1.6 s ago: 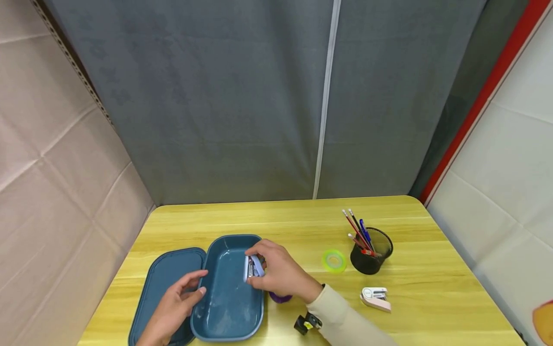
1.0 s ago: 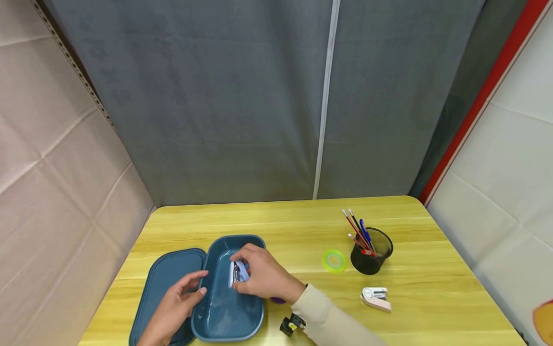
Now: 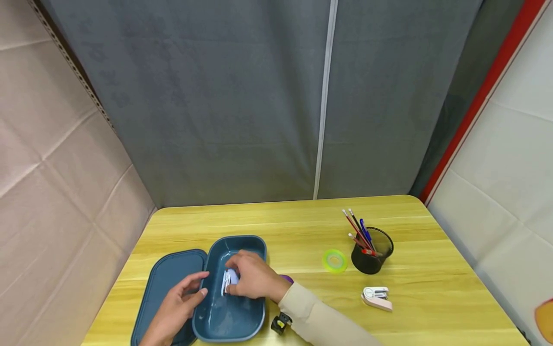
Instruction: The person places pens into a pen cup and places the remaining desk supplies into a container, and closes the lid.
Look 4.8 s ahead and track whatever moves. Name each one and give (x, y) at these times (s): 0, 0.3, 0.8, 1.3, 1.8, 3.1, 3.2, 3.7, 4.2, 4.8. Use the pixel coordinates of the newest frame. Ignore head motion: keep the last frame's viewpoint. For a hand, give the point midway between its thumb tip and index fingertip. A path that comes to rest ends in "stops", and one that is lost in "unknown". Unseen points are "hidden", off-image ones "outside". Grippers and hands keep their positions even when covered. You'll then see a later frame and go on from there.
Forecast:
purple tape roll: (287, 281) (287, 281) (287, 281) (287, 281) (287, 281) (285, 292) (285, 293) (290, 294) (293, 293) (291, 289)
right hand: (224, 281) (225, 280) (224, 276) (243, 269) (261, 265) (274, 290) (274, 291) (277, 290) (280, 289) (282, 285)

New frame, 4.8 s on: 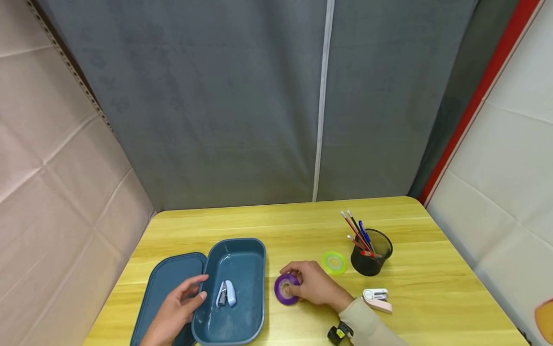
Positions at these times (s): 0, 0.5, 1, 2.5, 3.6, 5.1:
purple tape roll: (288, 289) (288, 286) (283, 274) (251, 257) (246, 253) (238, 267)
right hand: (282, 287) (283, 282) (280, 269) (248, 252) (242, 249) (255, 246)

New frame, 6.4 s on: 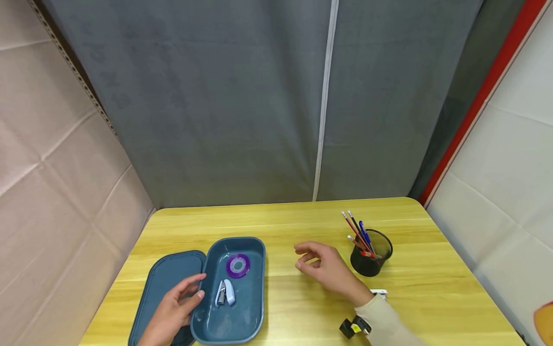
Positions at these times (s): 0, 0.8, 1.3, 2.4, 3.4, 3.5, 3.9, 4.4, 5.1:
pink and white stapler: (379, 294) (379, 294) (379, 294) (376, 300) (374, 294) (372, 293) (366, 288) (353, 278) (324, 265)
right hand: (294, 258) (337, 277) (360, 280) (365, 302) (364, 295) (362, 292) (357, 286) (344, 278) (316, 266)

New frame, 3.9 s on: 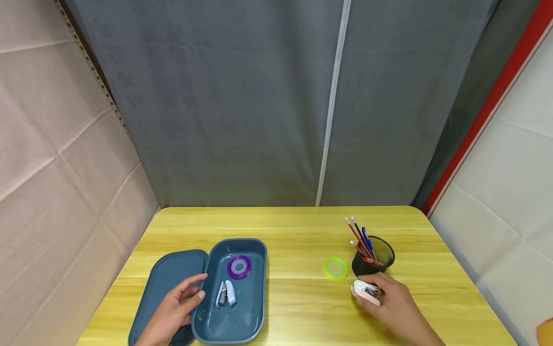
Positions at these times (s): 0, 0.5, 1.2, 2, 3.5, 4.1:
pink and white stapler: (366, 292) (354, 282) (326, 267) (302, 259) (261, 264) (252, 269)
right hand: (357, 291) (345, 283) (317, 269) (293, 263) (250, 269) (242, 277)

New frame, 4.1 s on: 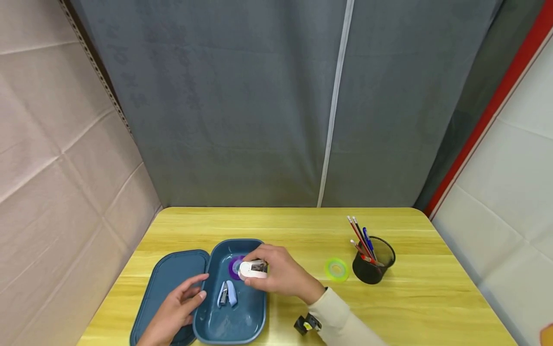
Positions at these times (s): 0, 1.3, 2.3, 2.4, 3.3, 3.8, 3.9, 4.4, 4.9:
pink and white stapler: (253, 269) (249, 280) (250, 294) stops
right hand: (243, 277) (239, 286) (241, 284) (241, 284) (252, 278) (271, 275) (274, 275) (291, 272) (308, 270)

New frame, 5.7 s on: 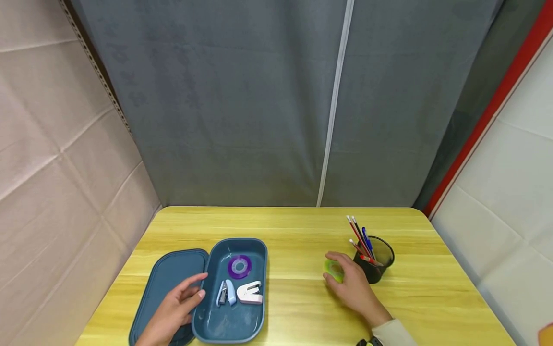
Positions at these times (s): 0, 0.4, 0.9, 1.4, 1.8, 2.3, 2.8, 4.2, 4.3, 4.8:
lime green tape roll: (334, 269) (333, 270) (331, 270) (330, 273) (329, 274) (328, 274) (325, 275) (305, 266) (302, 264) (289, 261)
right hand: (326, 267) (327, 267) (326, 272) (323, 275) (322, 275) (322, 274) (319, 275) (299, 266) (297, 264) (283, 262)

